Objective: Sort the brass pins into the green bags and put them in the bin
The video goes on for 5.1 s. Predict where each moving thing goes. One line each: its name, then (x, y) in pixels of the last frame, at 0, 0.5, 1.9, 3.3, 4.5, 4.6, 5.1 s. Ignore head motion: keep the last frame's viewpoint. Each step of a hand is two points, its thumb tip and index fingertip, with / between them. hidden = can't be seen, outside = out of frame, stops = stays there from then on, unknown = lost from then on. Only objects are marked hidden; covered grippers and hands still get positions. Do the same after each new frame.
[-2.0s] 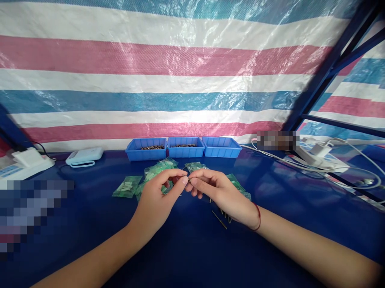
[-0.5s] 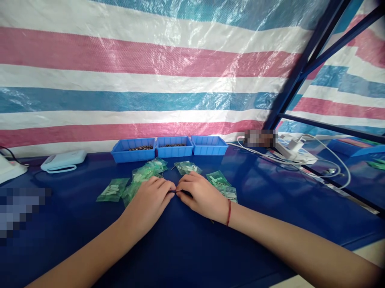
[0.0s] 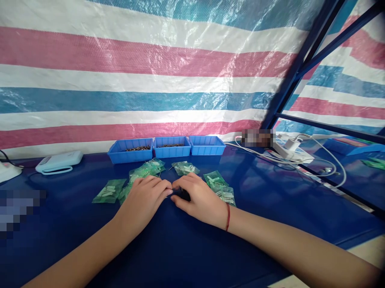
brass pin: (173, 190) (176, 181) (181, 145) hidden hidden hidden hidden
brass pin: hidden (165, 199) (165, 199) (178, 182) hidden hidden hidden
brass pin: hidden hidden hidden hidden (168, 190) (169, 181) (175, 182)
left hand: (170, 189)/(171, 193) (174, 182)/(173, 180) (171, 192)/(173, 182) (174, 185)/(177, 182) (166, 188)/(169, 193) (167, 182)/(171, 186) (172, 181)/(177, 178)
right hand: (174, 196)/(171, 192) (178, 183)/(175, 186) (184, 148)/(181, 149) (179, 183)/(177, 188) (176, 167)/(173, 159) (175, 181)/(173, 175) (174, 188)/(177, 194)

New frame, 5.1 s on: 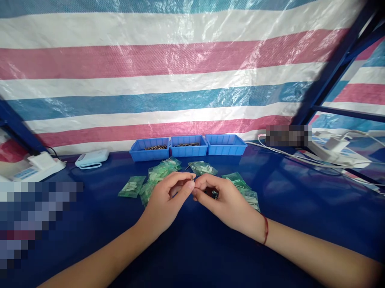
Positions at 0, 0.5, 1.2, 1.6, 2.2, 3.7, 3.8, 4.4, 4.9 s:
bunch of green bags: (162, 170) (162, 170) (165, 170) (149, 166) hidden (124, 176) stops
green bags of metal parts: hidden hidden hidden (167, 167) (153, 173) (159, 180) (159, 178) (149, 180) (149, 180)
brass pin: hidden hidden hidden hidden hidden (169, 175) (170, 175) (191, 190) (200, 191)
left hand: (192, 183)/(196, 179) (191, 179)/(192, 179) (173, 186)/(172, 166) (150, 163)/(155, 156) unknown
right hand: (193, 189)/(197, 196) (194, 186)/(196, 188) (186, 165)/(182, 165) (172, 172)/(169, 161) (157, 168)/(157, 168) (176, 179)/(169, 179) (177, 186)/(173, 186) (193, 193)/(190, 197) (200, 194)/(198, 205)

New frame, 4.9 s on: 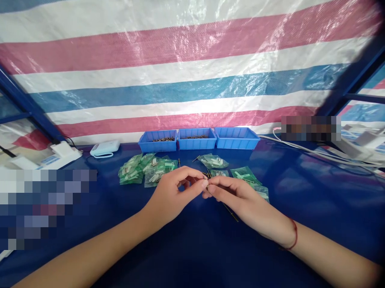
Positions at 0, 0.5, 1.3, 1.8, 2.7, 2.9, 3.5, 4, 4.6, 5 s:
brass pin: (208, 182) (206, 130) hidden hidden hidden hidden hidden hidden hidden hidden
brass pin: (179, 162) (179, 162) (193, 175) (197, 178) hidden hidden hidden hidden hidden hidden
brass pin: hidden hidden hidden hidden hidden (195, 177) (195, 167) (200, 179) (199, 166) hidden
left hand: (205, 182)/(205, 183) (172, 163)/(175, 167) (191, 174)/(194, 173) (193, 175)/(195, 177) (185, 177)/(194, 177) (186, 177)/(194, 177) (188, 175)/(190, 163) (196, 175)/(198, 172) (192, 173)/(194, 166) (181, 168)/(182, 157)
right hand: (207, 185)/(205, 196) (208, 134)/(206, 132) (191, 177)/(190, 182) (197, 178)/(195, 188) (196, 167)/(196, 169) (199, 184)/(197, 182) (199, 169)/(199, 175) (201, 173)/(200, 189) (204, 164)/(205, 168) (193, 150)/(190, 149)

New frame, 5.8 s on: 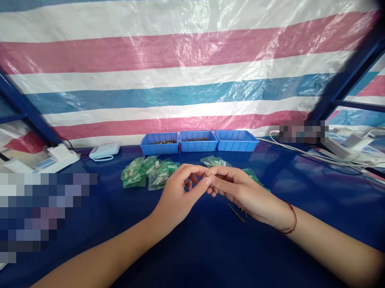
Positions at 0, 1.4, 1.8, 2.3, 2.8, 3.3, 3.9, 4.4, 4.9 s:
brass pin: hidden (208, 184) (208, 184) (208, 184) (204, 178) (211, 182) (212, 123) hidden hidden
left hand: (208, 180)/(209, 175) (197, 177)/(201, 173) (198, 177)/(203, 174) (196, 178)/(201, 175) (199, 181)/(202, 172) (208, 180)/(211, 183) (202, 181)/(207, 174) (203, 183)/(208, 179) (205, 183)/(210, 182)
right hand: (208, 178)/(206, 186) (214, 188)/(218, 191) (209, 153)/(202, 155) (205, 136)/(203, 133) (210, 180)/(208, 184) (212, 182)/(216, 197) (214, 124)/(210, 124) (224, 205)/(227, 200) (221, 203)/(219, 198)

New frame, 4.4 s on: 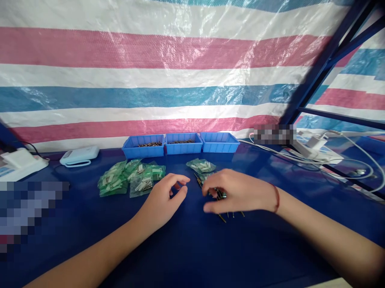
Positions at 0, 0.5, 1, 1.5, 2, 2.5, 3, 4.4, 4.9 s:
brass pin: hidden hidden hidden (200, 188) (196, 183) (196, 179) (196, 179) hidden hidden
left hand: (185, 186)/(191, 182) (187, 187)/(193, 185) (187, 188)/(194, 185) (199, 191)/(201, 199) (193, 186)/(196, 187) (190, 183)/(192, 180) (190, 184)/(192, 180) (189, 184)/(189, 174) (194, 189)/(195, 179)
right hand: (205, 208)/(208, 202) (203, 206)/(201, 200) (209, 196)/(201, 200) (207, 182)/(196, 184) (203, 183)/(197, 184) (199, 181)/(194, 183) (198, 181)/(195, 182) (202, 189)/(191, 185) (203, 181)/(201, 179)

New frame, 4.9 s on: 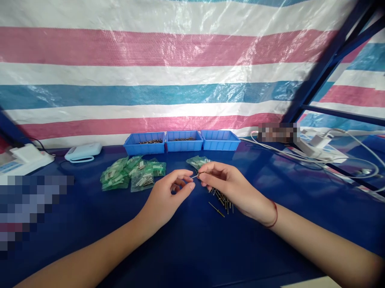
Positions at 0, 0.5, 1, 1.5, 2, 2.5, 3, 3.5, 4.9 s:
brass pin: (196, 176) (194, 176) (194, 172) (195, 139) hidden hidden hidden hidden hidden
brass pin: hidden hidden hidden hidden hidden (202, 194) (199, 186) (197, 183) hidden
left hand: (192, 184)/(193, 174) (191, 182)/(192, 177) (194, 186)/(195, 175) (192, 192)/(198, 184) (196, 192)/(201, 191) (198, 192)/(201, 186) (195, 183)/(195, 180) (194, 182)/(195, 179) (202, 201)/(210, 192)
right hand: (199, 176)/(199, 175) (199, 174)/(197, 175) (198, 172)/(196, 171) (197, 140)/(192, 137) (211, 207)/(212, 205) (213, 199)/(211, 203) (200, 191)/(199, 190) (196, 187)/(195, 190) (203, 168)/(200, 175)

